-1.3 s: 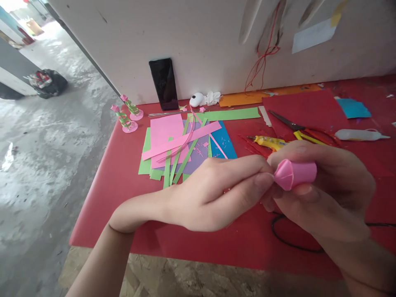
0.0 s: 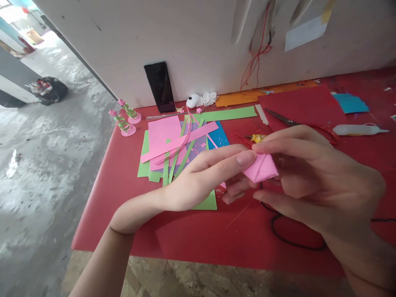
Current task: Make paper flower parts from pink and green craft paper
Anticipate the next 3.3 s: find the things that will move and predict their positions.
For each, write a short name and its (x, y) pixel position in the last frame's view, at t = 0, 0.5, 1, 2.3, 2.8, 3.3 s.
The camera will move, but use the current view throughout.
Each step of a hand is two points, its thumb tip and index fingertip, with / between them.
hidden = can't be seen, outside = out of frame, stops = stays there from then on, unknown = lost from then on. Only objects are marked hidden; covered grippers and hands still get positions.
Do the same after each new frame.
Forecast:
folded pink paper pentagon: (260, 167) (262, 168) (259, 178) (263, 179) (257, 175) (257, 173)
left hand: (257, 154)/(239, 186) (282, 193)/(255, 170) (292, 215)/(251, 172) (279, 213)/(290, 161) (263, 189)/(278, 162) (260, 186)/(272, 156)
right hand: (254, 193)/(263, 144) (270, 175)/(260, 147) (271, 186)/(269, 193) (265, 182)/(265, 189) (266, 178)/(256, 179) (269, 178)/(256, 185)

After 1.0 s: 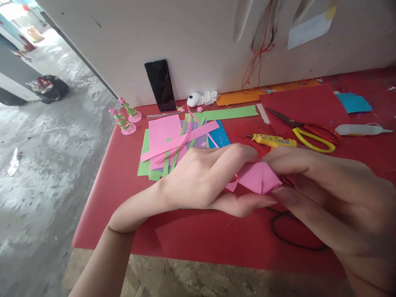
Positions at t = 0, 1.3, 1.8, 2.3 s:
left hand: (293, 215)/(252, 171) (281, 214)/(292, 160) (264, 189)/(280, 161) (261, 186)/(273, 156)
right hand: (273, 186)/(270, 193) (266, 182)/(266, 189) (267, 178)/(257, 178) (270, 177)/(257, 185)

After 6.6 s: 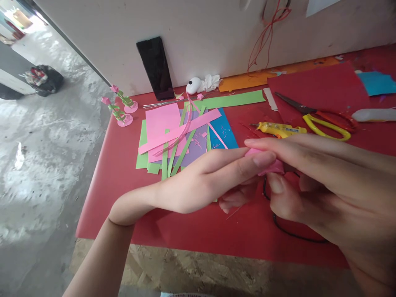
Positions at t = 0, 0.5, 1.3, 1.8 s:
folded pink paper pentagon: (267, 163) (265, 159) (256, 140) (277, 155)
left hand: (273, 153)/(251, 202) (275, 152)/(260, 195) (261, 141)/(275, 112) unknown
right hand: (268, 166)/(247, 147) (262, 164)/(245, 149) (267, 159)/(263, 130) (287, 167)/(270, 166)

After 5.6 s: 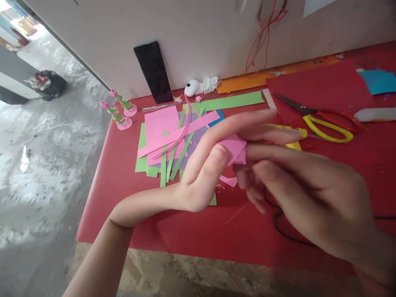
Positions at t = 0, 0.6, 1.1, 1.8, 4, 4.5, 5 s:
folded pink paper pentagon: (233, 151) (253, 159) (254, 158) (267, 154) (269, 153) (274, 154) (280, 159)
left hand: (230, 152)/(278, 117) (271, 175)/(295, 131) (265, 166)/(277, 126) (266, 171)/(253, 159) (274, 157)/(259, 175) (265, 157)/(254, 175) (276, 167)/(232, 180)

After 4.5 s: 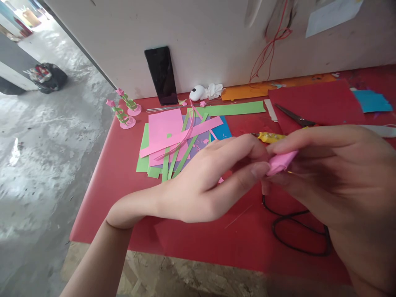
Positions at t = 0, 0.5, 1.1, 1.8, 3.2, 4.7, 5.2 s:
folded pink paper pentagon: (282, 163) (286, 168) (283, 171) (289, 181) (299, 161) (272, 165) (293, 175)
left hand: (273, 165)/(262, 181) (283, 175)/(240, 185) (275, 173)/(256, 186) (259, 175)/(250, 183) (272, 167)/(271, 167) (274, 178)/(295, 162) unknown
right hand: (257, 169)/(263, 150) (259, 166)/(267, 160) (270, 179)/(260, 141) (268, 192)/(280, 156) (321, 149)/(276, 161) (279, 171)/(291, 175) unknown

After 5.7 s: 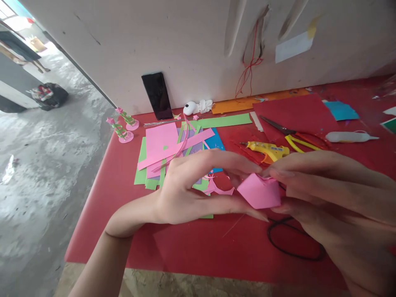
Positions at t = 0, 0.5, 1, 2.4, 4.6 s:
folded pink paper pentagon: (260, 191) (259, 188) (261, 185) (262, 171) (281, 206)
left hand: (265, 224)/(266, 178) (262, 218)/(267, 172) (269, 210)/(263, 182) (257, 189)/(239, 167) (255, 201)/(242, 203)
right hand: (263, 195)/(276, 177) (266, 193)/(271, 177) (268, 184)/(279, 162) (263, 185)/(261, 155) (274, 227)/(270, 198)

